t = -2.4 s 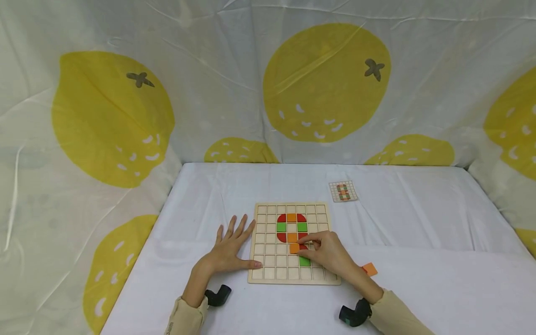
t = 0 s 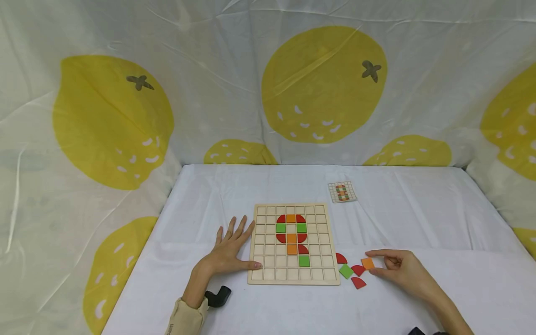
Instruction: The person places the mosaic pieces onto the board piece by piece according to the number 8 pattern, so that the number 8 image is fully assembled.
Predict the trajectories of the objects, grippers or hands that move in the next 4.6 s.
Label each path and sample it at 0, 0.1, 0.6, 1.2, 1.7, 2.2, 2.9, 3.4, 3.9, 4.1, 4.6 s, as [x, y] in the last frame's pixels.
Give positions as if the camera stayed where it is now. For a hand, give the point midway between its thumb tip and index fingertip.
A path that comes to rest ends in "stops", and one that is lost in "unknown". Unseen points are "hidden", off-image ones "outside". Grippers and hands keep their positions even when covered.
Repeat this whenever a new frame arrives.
orange square tile: [368, 263] [367, 263] [367, 261] [356, 251] [325, 258] [306, 268] [294, 272] stops
right hand: [363, 265] [364, 264] [366, 262] [355, 255] [322, 263] [303, 272] [291, 277] [290, 276] [290, 277] [294, 273] [340, 264]

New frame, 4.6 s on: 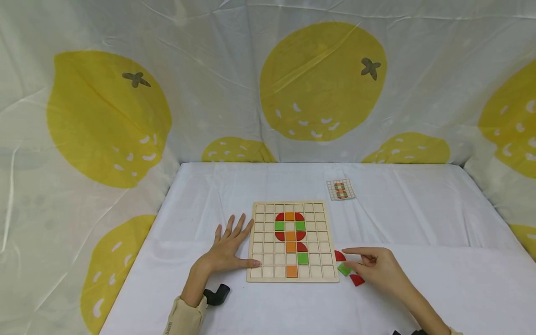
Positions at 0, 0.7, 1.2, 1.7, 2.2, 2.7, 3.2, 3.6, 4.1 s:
red quarter-circle tile: [357, 267] [356, 266] [365, 253] [365, 254] [367, 253] [367, 252] [368, 254] [366, 254] [326, 266]
right hand: [338, 262] [351, 269] [357, 254] [360, 256] [360, 256] [361, 254] [364, 258] [362, 258] [320, 269]

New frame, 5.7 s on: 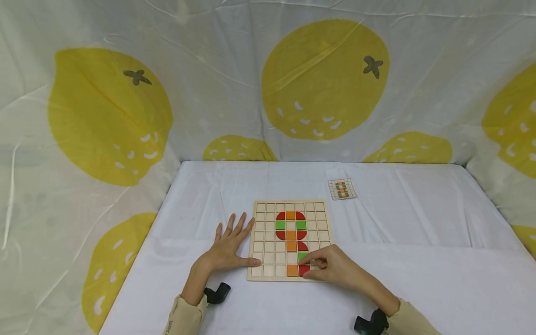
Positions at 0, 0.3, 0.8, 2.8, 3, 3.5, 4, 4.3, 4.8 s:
red quarter-circle tile: [340, 255] [340, 255] [340, 255] [340, 249] [341, 247] [341, 244] [307, 244] [289, 246] [283, 246]
right hand: [296, 274] [296, 274] [319, 261] [335, 253] [335, 251] [337, 248] [303, 247] [282, 249] [278, 248]

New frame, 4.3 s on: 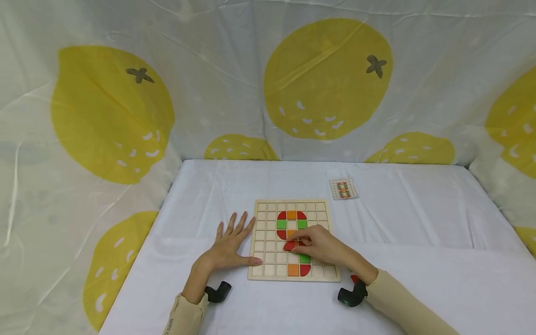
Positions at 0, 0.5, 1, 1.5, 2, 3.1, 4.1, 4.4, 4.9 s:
green square tile: hidden hidden hidden hidden hidden [349, 262] [308, 253] [292, 255] [284, 257]
right hand: [284, 249] [279, 248] [276, 248] [276, 248] [285, 245] [346, 263] [306, 256] [290, 260] [281, 261]

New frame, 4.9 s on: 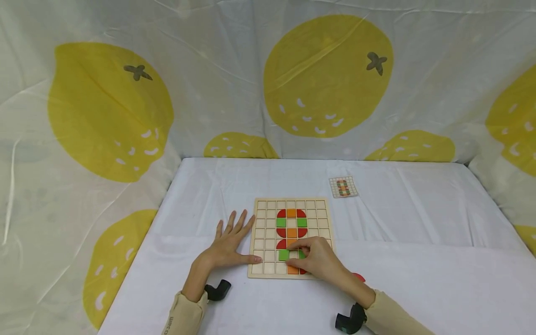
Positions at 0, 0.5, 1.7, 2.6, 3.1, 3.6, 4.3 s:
red quarter-circle tile: [360, 277] [360, 277] [360, 277] [355, 255] [354, 256] [351, 255] [307, 263]
right hand: [281, 259] [278, 257] [350, 267] [348, 258] [351, 259] [347, 259] [300, 266]

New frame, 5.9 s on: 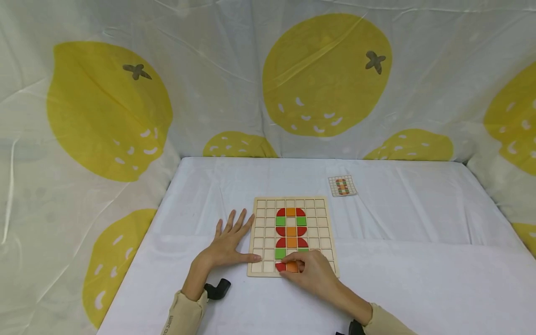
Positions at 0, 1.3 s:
right hand: [276, 270] [291, 258]

